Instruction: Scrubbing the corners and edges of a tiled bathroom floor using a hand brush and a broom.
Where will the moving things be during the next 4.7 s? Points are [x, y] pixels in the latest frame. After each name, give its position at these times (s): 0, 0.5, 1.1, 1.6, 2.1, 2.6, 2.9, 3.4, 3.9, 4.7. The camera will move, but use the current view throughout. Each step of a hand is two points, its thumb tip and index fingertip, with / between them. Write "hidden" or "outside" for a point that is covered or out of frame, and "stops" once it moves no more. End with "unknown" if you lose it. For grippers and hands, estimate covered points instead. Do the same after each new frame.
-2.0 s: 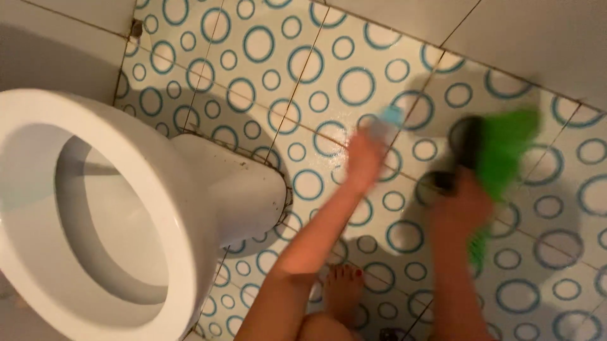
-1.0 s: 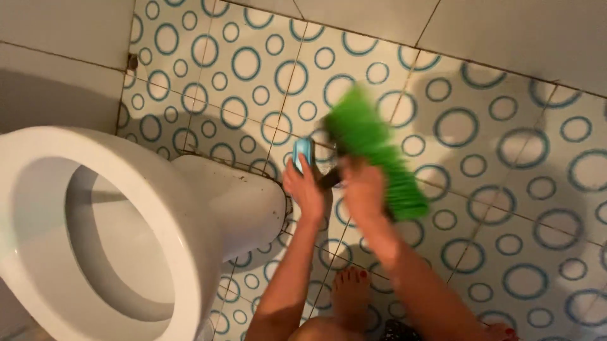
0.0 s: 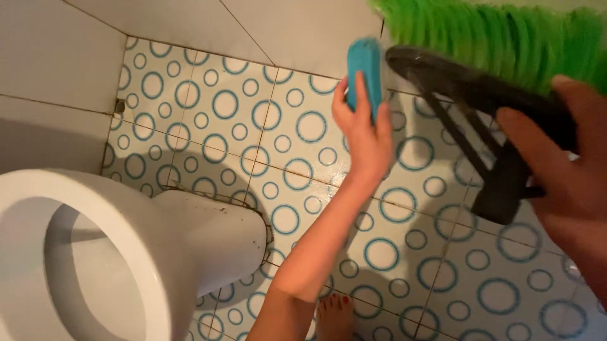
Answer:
small blue scrub brush: [364, 76] [356, 110] [427, 48] [383, 115] [463, 146] [493, 94] [580, 59] [558, 105] [514, 138] outside
black broom head with green bristles: [507, 85] [494, 116] [560, 63] [543, 148] [525, 205] outside outside outside outside outside
left hand: [384, 105]/[360, 74] [372, 134]/[350, 112] [448, 79]/[414, 43] [389, 134]/[382, 112] [456, 161]/[465, 143] [475, 130]/[500, 92] [546, 94]/[602, 53] [522, 126]/[583, 97] [486, 156]/[524, 131] outside
right hand: [514, 151]/[505, 116] [486, 141]/[448, 133] [605, 95]/[583, 85] [552, 169]/[540, 152] [517, 224]/[513, 204] outside outside outside outside outside

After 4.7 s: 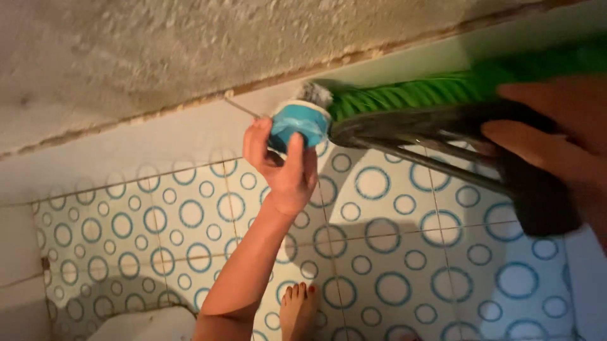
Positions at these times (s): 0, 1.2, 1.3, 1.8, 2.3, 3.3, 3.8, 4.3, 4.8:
small blue scrub brush: [299, 123] [394, 131] [413, 131] [472, 71] [533, 72] [512, 65] [491, 109] [518, 114] [534, 98]
black broom head with green bristles: [474, 123] [479, 161] [483, 186] [508, 115] [550, 110] [506, 104] [548, 137] outside [574, 145]
left hand: [307, 144]/[297, 137] [380, 151]/[406, 139] [398, 148]/[426, 139] [447, 107]/[487, 96] [499, 116]/[540, 93] [480, 93]/[528, 79] [459, 131]/[494, 108] [485, 140]/[523, 110] [493, 124]/[538, 99]
right hand: [509, 145]/[489, 120] [482, 195]/[497, 186] [482, 214]/[503, 206] [434, 162]/[444, 148] [459, 145]/[474, 131] [453, 163]/[493, 125] [515, 174]/[562, 146] outside [544, 170]/[574, 149]

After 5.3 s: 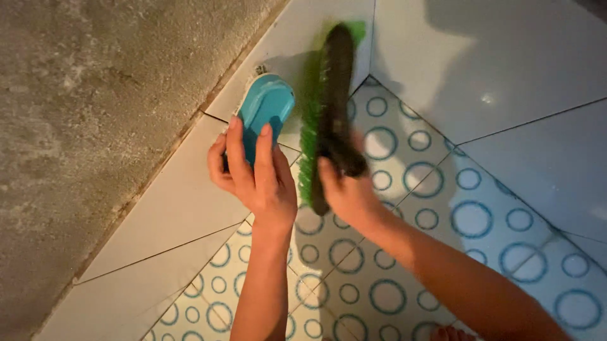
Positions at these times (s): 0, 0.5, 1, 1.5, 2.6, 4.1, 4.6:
small blue scrub brush: [263, 116] [299, 143] [303, 140] [330, 141] [332, 191] [377, 189] [377, 191]
black broom head with green bristles: [330, 118] [341, 134] [352, 139] [393, 113] [492, 214] [551, 239] [517, 126]
left hand: [268, 145]/[269, 127] [297, 172]/[299, 149] [304, 163]/[299, 144] [332, 163]/[322, 137] [326, 212]/[323, 187] [368, 210]/[369, 184] [369, 210]/[370, 183]
right hand: [327, 159]/[337, 128] [345, 144]/[355, 119] [352, 155]/[357, 142] [384, 128]/[394, 105] [483, 244]/[478, 211] outside/[454, 331] [465, 278]/[468, 244]

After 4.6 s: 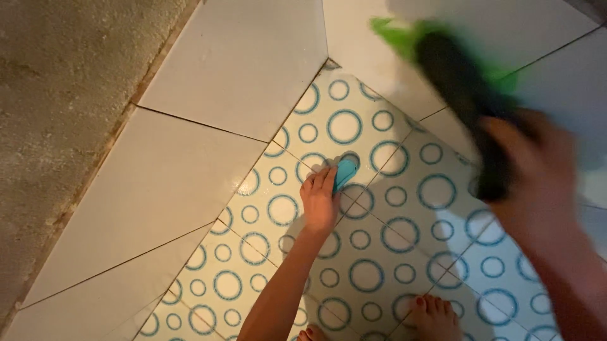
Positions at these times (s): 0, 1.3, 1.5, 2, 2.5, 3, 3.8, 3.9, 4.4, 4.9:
small blue scrub brush: [342, 174] [328, 80] [320, 78] [288, 130] [287, 139] [294, 130] [293, 127] [293, 130] [292, 131] [303, 136]
black broom head with green bristles: [465, 99] [382, 101] [362, 86] [361, 134] [370, 126] [375, 110] [358, 111] [354, 119] [376, 116] [369, 99]
left hand: [337, 194]/[335, 168] [323, 102]/[321, 80] [328, 91]/[320, 74] [291, 149]/[283, 126] [294, 158]/[279, 134] [301, 152]/[288, 127] [298, 148]/[287, 126] [294, 149]/[286, 127] [296, 151]/[287, 127] [304, 154]/[298, 132]
right hand: [431, 248]/[431, 216] [385, 141]/[381, 102] [369, 116]/[361, 83] [369, 155]/[345, 136] [361, 145]/[345, 129] [366, 131]/[347, 112] [358, 147]/[341, 118] [357, 146]/[336, 122] [372, 143]/[354, 114] [373, 135]/[362, 103]

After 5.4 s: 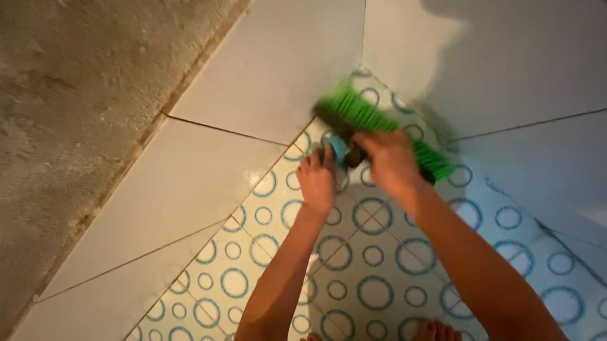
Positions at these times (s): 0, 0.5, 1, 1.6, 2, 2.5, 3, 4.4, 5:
small blue scrub brush: [335, 151] [322, 157] [312, 158] [321, 138] [342, 115] [362, 84] [356, 80] [353, 92] [328, 119]
black broom head with green bristles: [377, 134] [367, 144] [407, 141] [385, 135] [420, 154] [422, 123] [416, 127] [383, 116] [360, 136]
left hand: [320, 163]/[321, 144] [312, 170]/[312, 150] [311, 175]/[307, 150] [315, 156]/[312, 132] [344, 136]/[339, 114] [361, 111]/[358, 86] [358, 105]/[357, 80] [351, 121]/[347, 96] [329, 140]/[325, 118]
right hand: [379, 161]/[362, 137] [375, 165]/[353, 143] [404, 165]/[391, 134] [382, 163]/[364, 135] [418, 192]/[410, 153] [423, 164]/[422, 129] [416, 149]/[422, 117] [386, 127]/[398, 114] [364, 140]/[373, 129]

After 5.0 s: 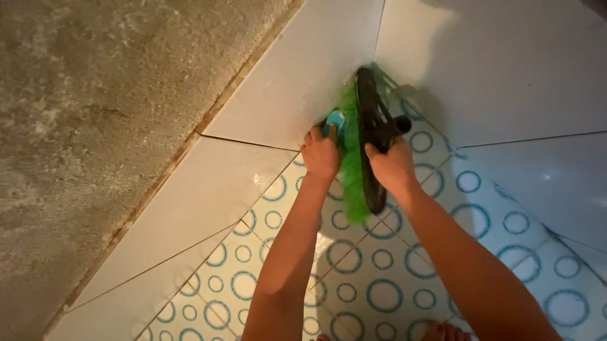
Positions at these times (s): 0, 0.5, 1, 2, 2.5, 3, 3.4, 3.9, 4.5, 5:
small blue scrub brush: [334, 125] [327, 138] [327, 134] [333, 133] [336, 126] [335, 130] [339, 124] [350, 115] [350, 124] [338, 134]
black broom head with green bristles: [366, 142] [377, 149] [395, 139] [383, 133] [389, 102] [403, 139] [407, 144] [412, 120] [387, 131] [376, 139]
left hand: [334, 145]/[330, 124] [328, 158]/[325, 136] [325, 154]/[324, 135] [331, 147]/[332, 132] [334, 144]/[335, 125] [335, 146]/[336, 125] [338, 141]/[340, 122] [346, 131]/[348, 114] [345, 138]/[350, 121] [334, 154]/[336, 133]
right hand: [370, 147]/[379, 135] [380, 158]/[398, 150] [393, 151]/[416, 141] [388, 137]/[405, 137] [389, 127]/[408, 120] [395, 158]/[384, 129] [400, 171]/[397, 135] [408, 139]/[417, 109] [389, 145]/[401, 131] [384, 151]/[388, 127]

